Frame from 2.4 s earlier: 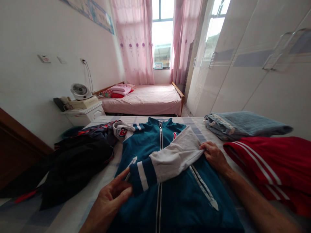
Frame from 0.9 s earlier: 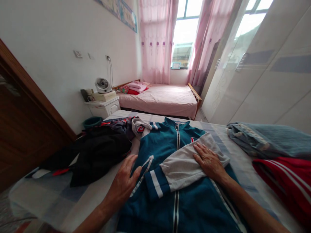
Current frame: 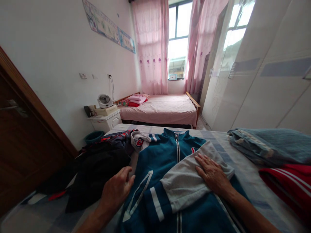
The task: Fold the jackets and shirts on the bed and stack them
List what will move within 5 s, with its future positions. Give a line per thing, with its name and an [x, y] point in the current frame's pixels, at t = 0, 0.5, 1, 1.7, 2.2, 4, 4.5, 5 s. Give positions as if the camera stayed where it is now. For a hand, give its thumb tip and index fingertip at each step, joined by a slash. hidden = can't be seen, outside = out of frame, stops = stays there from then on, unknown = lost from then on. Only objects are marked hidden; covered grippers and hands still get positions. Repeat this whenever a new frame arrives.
left hand: [135, 173]/[136, 170] [153, 134]/[150, 133] [166, 187]/[172, 183] [142, 154]/[149, 152] [137, 155]/[141, 155] [159, 131]/[158, 128] [154, 134]/[152, 132] [158, 146]/[160, 142]
right hand: [197, 167]/[196, 157] [198, 166]/[195, 157] [198, 167]/[196, 157] [211, 223]/[204, 218] unknown

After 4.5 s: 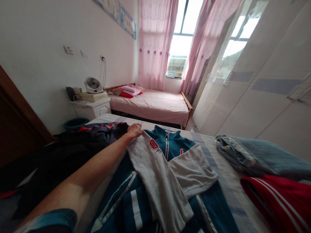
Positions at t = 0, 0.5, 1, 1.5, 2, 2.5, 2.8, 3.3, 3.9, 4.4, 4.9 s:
teal jacket with grey sleeves: [163, 181] [163, 188] [162, 199] [163, 203] [164, 201] [165, 197] [164, 196] [162, 198] [164, 204] [163, 204] [163, 201]
left hand: [143, 131]/[142, 128] [146, 144]/[148, 139] [133, 220]/[149, 218] outside outside outside outside outside outside [140, 218]/[149, 206] [136, 206]/[144, 198]

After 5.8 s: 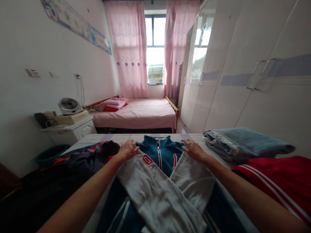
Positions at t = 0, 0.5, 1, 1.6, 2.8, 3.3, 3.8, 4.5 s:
teal jacket with grey sleeves: [163, 188] [163, 187] outside outside outside outside [168, 204] [160, 200]
right hand: [183, 147]/[181, 141] [178, 143]/[176, 142] outside outside [215, 188]/[217, 181] [218, 202]/[219, 198] [223, 153]/[219, 149] [181, 182]/[175, 182]

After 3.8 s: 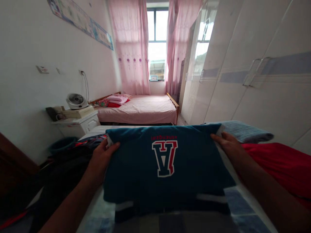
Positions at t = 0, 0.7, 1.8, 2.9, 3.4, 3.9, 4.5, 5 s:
teal jacket with grey sleeves: [166, 168] [160, 167] [194, 172] [190, 161] [192, 162] [192, 156] [230, 116] [228, 125]
left hand: [121, 144]/[118, 137] [132, 157]/[134, 158] [209, 153]/[209, 148] [204, 196]/[210, 185] [203, 191]/[208, 184] [200, 186]/[205, 181] [196, 184]/[198, 173] [195, 188]/[194, 177]
right hand: [209, 135]/[207, 133] [176, 155]/[172, 158] [210, 152]/[196, 155] [185, 147]/[185, 140] [199, 153]/[199, 153] [200, 156]/[193, 150] [236, 112]/[236, 111] [233, 126]/[243, 122]

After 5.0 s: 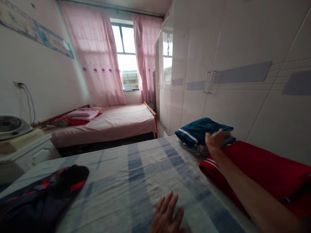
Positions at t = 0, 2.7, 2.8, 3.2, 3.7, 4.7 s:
black jacket with red and grey pattern: [36, 204] outside outside outside outside outside
left hand: [185, 227]/[182, 210] outside outside outside/[71, 230] [73, 222]/[86, 215] outside

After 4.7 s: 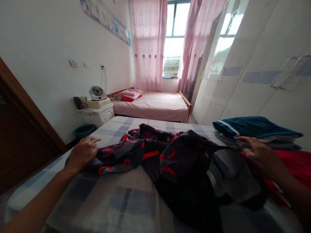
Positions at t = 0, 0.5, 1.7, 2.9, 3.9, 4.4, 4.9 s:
black jacket with red and grey pattern: [180, 165] [178, 164] [172, 153] [177, 161] [182, 132] [184, 154] [180, 100]
left hand: [102, 144]/[104, 143] [120, 155]/[126, 155] [136, 116]/[138, 110] [137, 184]/[145, 167] [148, 109]/[150, 109] [110, 169]/[117, 157] [136, 65]/[139, 63]
right hand: [240, 147]/[233, 141] [194, 147]/[190, 149] [185, 108]/[186, 108] [217, 182]/[213, 161] [237, 123]/[232, 120] [278, 179]/[264, 166] unknown

